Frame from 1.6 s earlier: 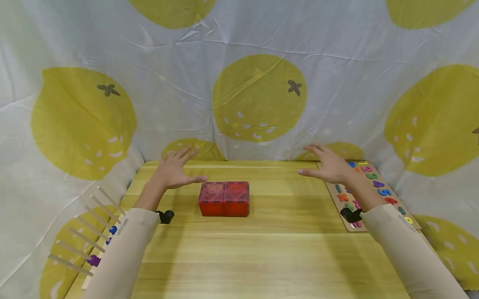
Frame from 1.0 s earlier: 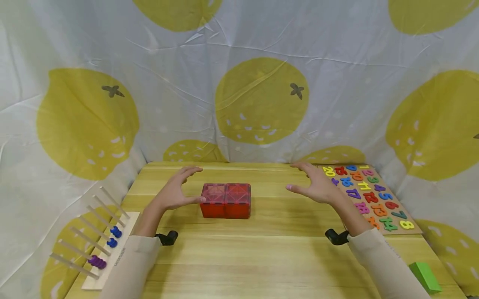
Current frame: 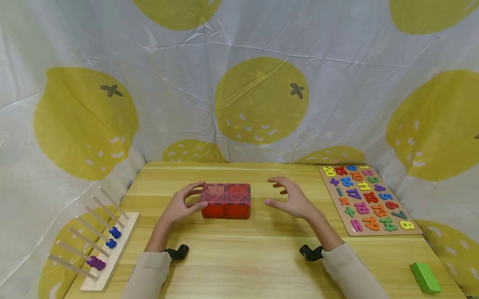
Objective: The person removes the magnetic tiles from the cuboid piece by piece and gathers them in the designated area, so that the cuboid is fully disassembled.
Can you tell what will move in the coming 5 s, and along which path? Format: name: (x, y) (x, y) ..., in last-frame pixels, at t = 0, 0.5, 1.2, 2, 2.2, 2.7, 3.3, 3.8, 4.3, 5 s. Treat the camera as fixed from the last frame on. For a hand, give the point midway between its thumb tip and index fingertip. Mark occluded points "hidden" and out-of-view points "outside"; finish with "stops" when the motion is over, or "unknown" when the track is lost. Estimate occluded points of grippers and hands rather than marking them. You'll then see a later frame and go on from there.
pink square magnetic tile: (238, 194) (238, 194) (238, 194) (237, 194) (237, 194) (238, 194) (241, 187) (262, 170) (263, 176) (260, 177)
right hand: (262, 191) (251, 190) (233, 193) (229, 195) (230, 196) (230, 196) (235, 189) (256, 171) (258, 178) (255, 182)

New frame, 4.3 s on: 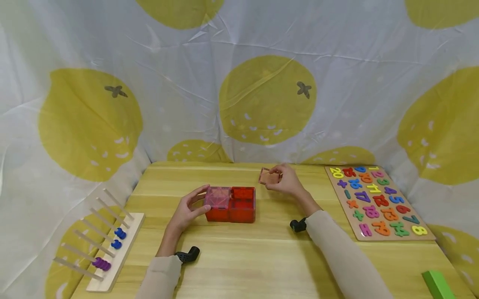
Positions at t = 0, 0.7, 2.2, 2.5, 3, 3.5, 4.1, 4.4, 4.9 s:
pink square magnetic tile: (255, 204) (255, 204) (255, 204) (255, 204) (255, 204) (252, 205) (254, 204) (260, 201) (283, 190)
right hand: (263, 180) (260, 183) (255, 202) (251, 203) (247, 204) (246, 204) (248, 206) (253, 201) (274, 190)

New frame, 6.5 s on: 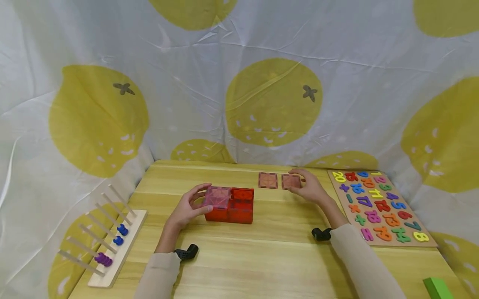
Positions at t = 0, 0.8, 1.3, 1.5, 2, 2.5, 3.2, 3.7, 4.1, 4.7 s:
red square magnetic tile: (240, 217) (240, 217) (240, 217) (240, 217) (241, 215) (241, 216) (245, 212) (273, 200) (300, 184) (319, 183)
right hand: (284, 181) (271, 199) (250, 208) (245, 210) (239, 214) (238, 216) (245, 209) (271, 197) (300, 185) (320, 180)

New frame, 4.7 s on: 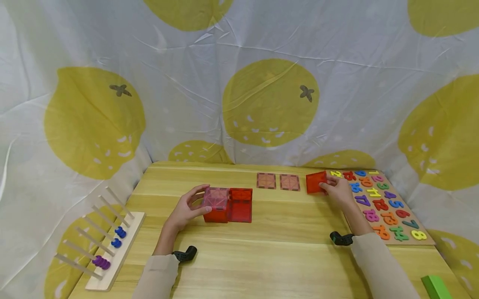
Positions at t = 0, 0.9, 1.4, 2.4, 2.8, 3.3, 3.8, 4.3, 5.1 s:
right hand: (318, 180) (315, 190) (316, 182) (271, 194) (254, 196) (241, 195) (238, 195) (238, 195) (244, 191)

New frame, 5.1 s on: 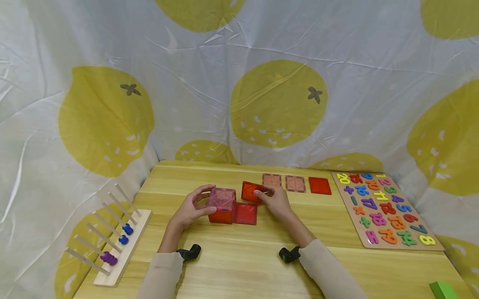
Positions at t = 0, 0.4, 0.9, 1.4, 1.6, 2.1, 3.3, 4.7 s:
red square magnetic tile: (253, 193) (265, 195) (276, 201) (276, 204) stops
right hand: (250, 191) (262, 195) (274, 194) (273, 204) (271, 205) (270, 204) (254, 207) (230, 216)

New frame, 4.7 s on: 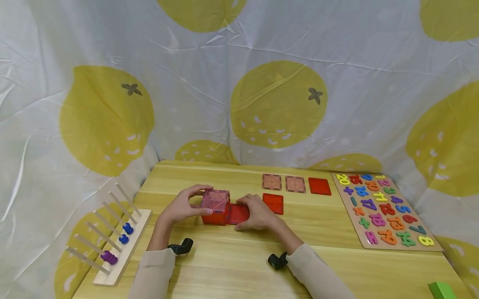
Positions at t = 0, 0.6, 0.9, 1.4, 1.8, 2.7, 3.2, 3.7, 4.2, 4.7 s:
red square magnetic tile: (239, 214) (240, 215) (243, 213) (264, 208) (287, 205) (301, 206) stops
right hand: (230, 215) (230, 216) (233, 214) (254, 208) (276, 206) (291, 206) (278, 201) (251, 202) (230, 199) (223, 200)

